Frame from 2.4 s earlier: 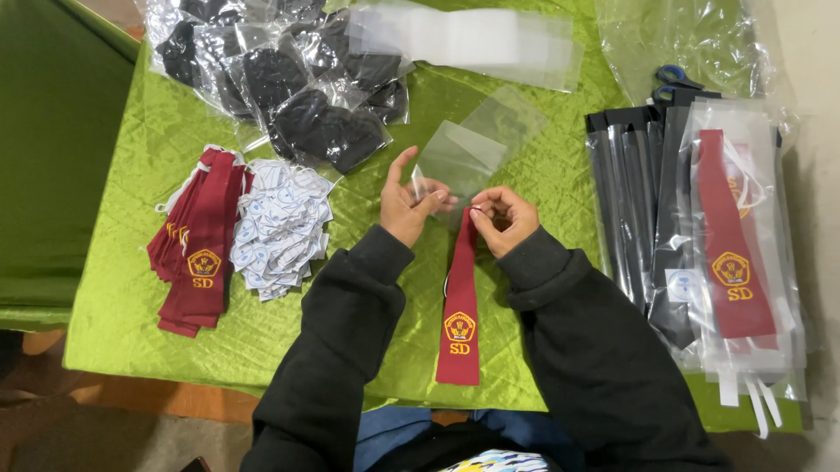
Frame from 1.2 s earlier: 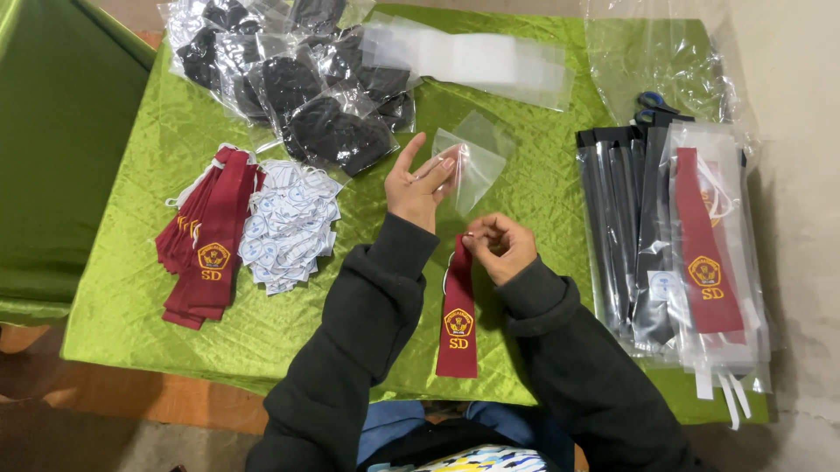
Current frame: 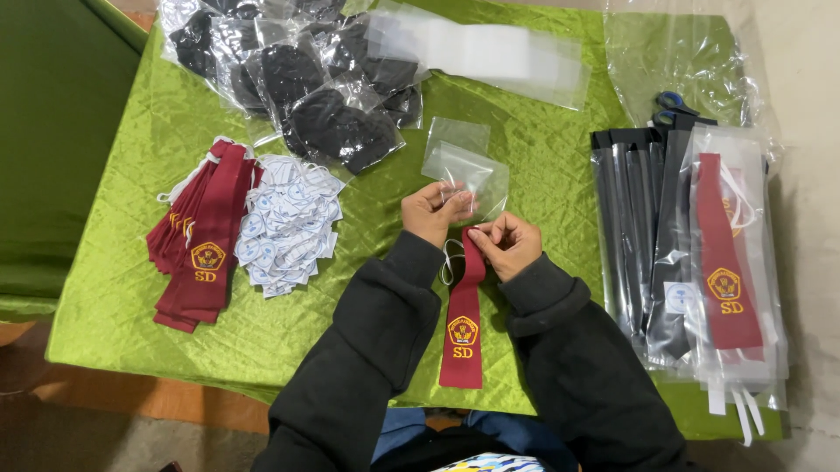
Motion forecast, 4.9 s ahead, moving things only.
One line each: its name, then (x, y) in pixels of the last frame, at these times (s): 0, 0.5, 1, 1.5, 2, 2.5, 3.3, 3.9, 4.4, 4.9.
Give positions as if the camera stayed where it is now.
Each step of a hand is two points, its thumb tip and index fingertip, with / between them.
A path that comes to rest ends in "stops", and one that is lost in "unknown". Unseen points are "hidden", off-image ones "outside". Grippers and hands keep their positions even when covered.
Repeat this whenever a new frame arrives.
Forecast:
left hand: (468, 194)/(464, 185) (473, 197)/(469, 186) (473, 217)/(470, 192) (468, 214)/(465, 185) (469, 212)/(467, 187) (471, 214)/(466, 196) (465, 217)/(466, 197) (466, 225)/(464, 201) (467, 229)/(470, 213) (471, 224)/(472, 225)
right hand: (470, 230)/(494, 244) (480, 222)/(509, 197) (474, 224)/(507, 183) (472, 229)/(506, 186) (474, 226)/(508, 184) (470, 233)/(502, 183) (480, 228)/(506, 183) (481, 227)/(495, 191) (478, 227)/(498, 192) (474, 226)/(499, 211)

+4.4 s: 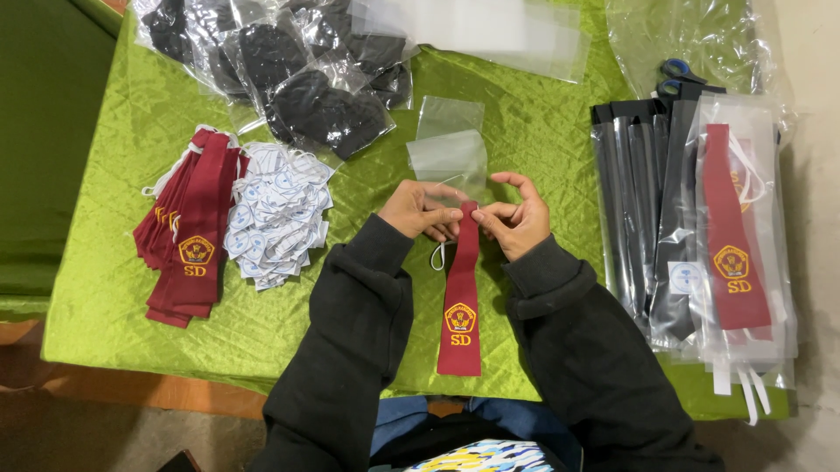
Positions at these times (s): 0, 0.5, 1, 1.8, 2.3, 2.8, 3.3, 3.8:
maroon SD school tie: (461, 291) (460, 292) (460, 284) (461, 259) (456, 251) (456, 244) (476, 236) (477, 231)
left hand: (463, 216)/(466, 199) (468, 210)/(469, 211) (467, 209)/(462, 220) (456, 195)/(452, 207) (469, 200)/(463, 214) (469, 201)/(458, 206) (465, 203)/(464, 215) (465, 217)/(461, 212)
right hand: (475, 213)/(495, 175) (471, 212)/(496, 196) (465, 226)/(498, 238) (456, 243)/(491, 243) (464, 231)/(485, 232) (457, 228)/(476, 209) (485, 204)/(484, 229) (475, 213)/(485, 212)

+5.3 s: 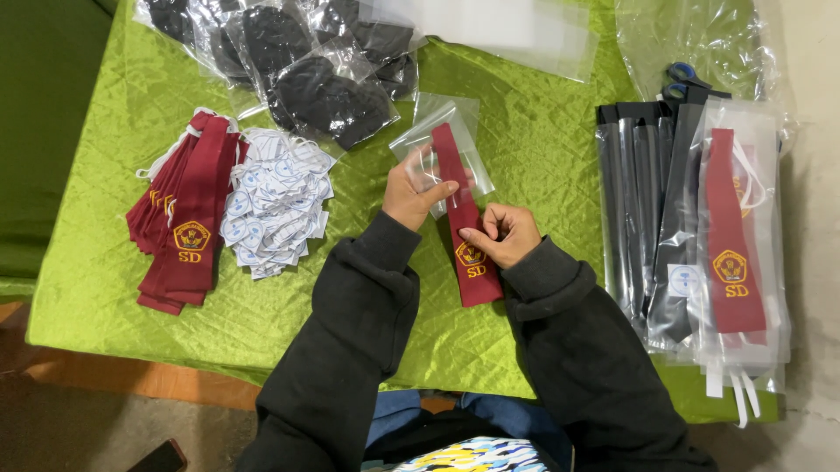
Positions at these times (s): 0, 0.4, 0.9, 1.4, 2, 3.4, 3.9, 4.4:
maroon SD school tie: (463, 218) (466, 211) (465, 200) (463, 194) (453, 183) (446, 165) (447, 153) (448, 152)
clear plastic sleeve: (444, 155) (443, 155) (440, 150) (435, 146) (427, 144) (423, 137) (430, 137) (433, 137)
left hand: (456, 186)/(441, 143) (455, 196)/(444, 159) (459, 188)/(443, 149) (468, 192)/(452, 154) (464, 182)/(446, 143) (471, 189)/(454, 167) (482, 202)/(467, 172) (482, 203)/(467, 167)
right hand: (461, 229)/(492, 238) (466, 225)/(496, 237) (466, 223)/(496, 229) (467, 228)/(500, 232) (476, 239)/(501, 240) (479, 229)/(499, 229) (482, 221)/(513, 229) (494, 210)/(489, 204)

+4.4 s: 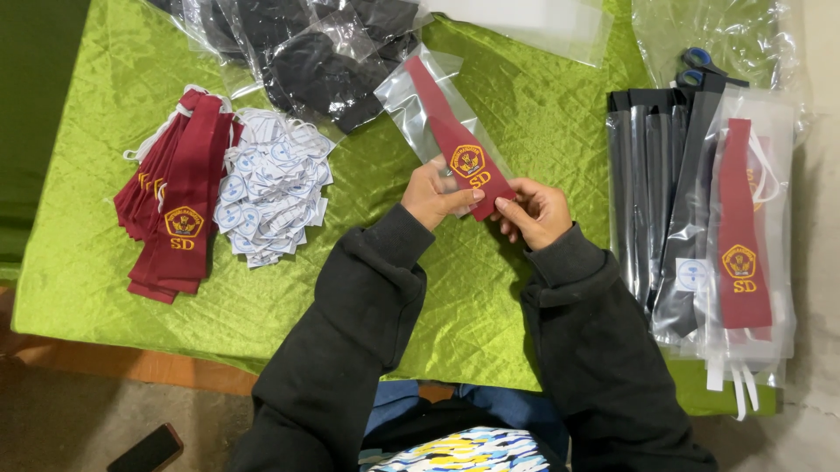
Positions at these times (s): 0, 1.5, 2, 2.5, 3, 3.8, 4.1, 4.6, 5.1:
maroon SD school tie: (453, 139) (461, 175) (464, 208) (464, 203) (462, 204) (471, 201) (464, 196) (456, 178) (437, 149)
clear plastic sleeve: (437, 123) (451, 162) (457, 195) (460, 200) (463, 204) (472, 208) (468, 204) (461, 181) (451, 147)
left hand: (487, 193)/(472, 155) (471, 188)/(466, 165) (459, 182)/(437, 127) (460, 179)/(452, 128) (463, 182)/(457, 129) (474, 188)/(474, 133) (466, 180)/(464, 131) (436, 158)/(427, 116) (391, 139)/(391, 118)
right hand: (498, 201)/(494, 194) (488, 242)/(502, 257) (505, 277)/(518, 295) (510, 284)/(517, 302) (510, 296)/(522, 266) (507, 289)/(511, 290) (526, 293)/(536, 263) (541, 253)/(570, 220) (563, 183)/(624, 154)

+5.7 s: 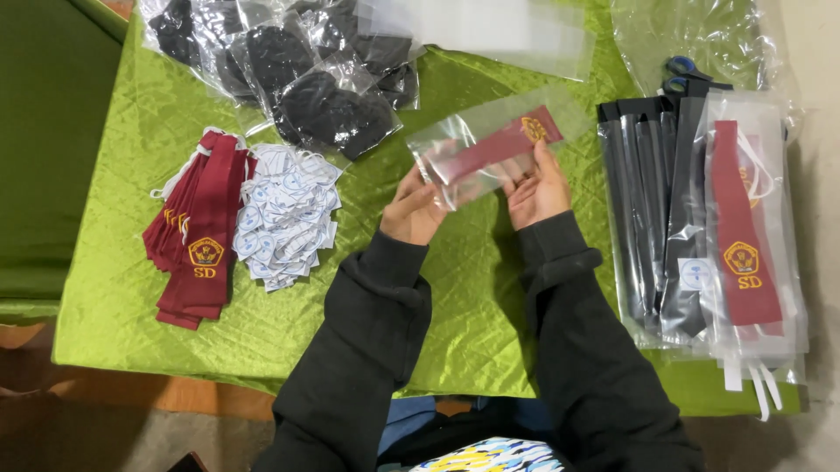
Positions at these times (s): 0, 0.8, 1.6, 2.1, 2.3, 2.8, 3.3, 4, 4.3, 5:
maroon SD school tie: (499, 146) (496, 196) (479, 233) (478, 236) (477, 239) (477, 242) (477, 243) (478, 220) (491, 214) outside
clear plastic sleeve: (499, 144) (494, 186) (485, 210) (481, 217) (480, 221) (478, 224) (477, 225) (480, 197) (494, 195) outside
left hand: (431, 185)/(445, 138) (486, 240)/(483, 186) (485, 210)/(483, 178) (485, 207)/(483, 173) (480, 214)/(483, 179) (477, 220)/(481, 181) (473, 225)/(478, 185) (462, 181)/(468, 169) (455, 173)/(465, 181) (462, 183)/(458, 192)
right hand: (541, 139)/(537, 143) (504, 164)/(508, 159) (497, 163)/(487, 166) (499, 160)/(489, 163) (502, 158)/(491, 158) (508, 148)/(488, 160) (509, 148)/(487, 158) (486, 169)/(485, 162) (504, 162)/(501, 154) outside

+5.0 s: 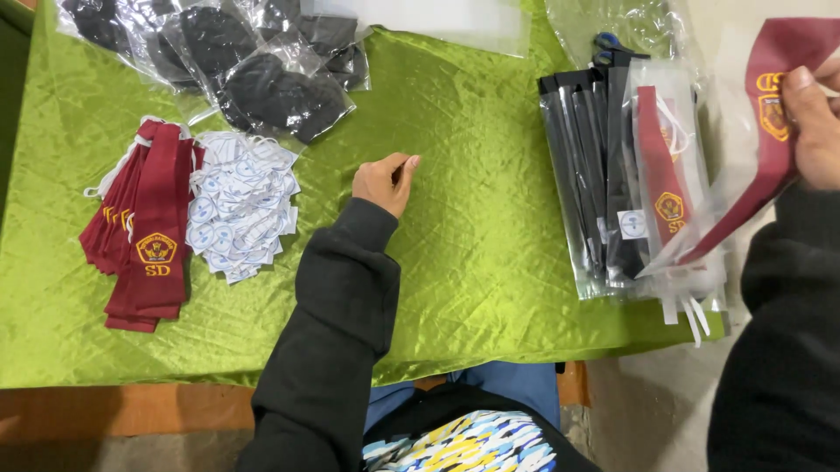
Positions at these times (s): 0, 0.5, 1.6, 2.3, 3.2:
maroon SD school tie: (774, 151) (728, 165) (659, 193) (651, 203) (662, 197)
clear plastic sleeve: (761, 131) (718, 151) (646, 180) (641, 190) (659, 184)
right hand: (797, 68)/(789, 69) (720, 104)/(722, 115) (643, 157)/(677, 163) (645, 157)/(675, 151) (685, 136)/(690, 154)

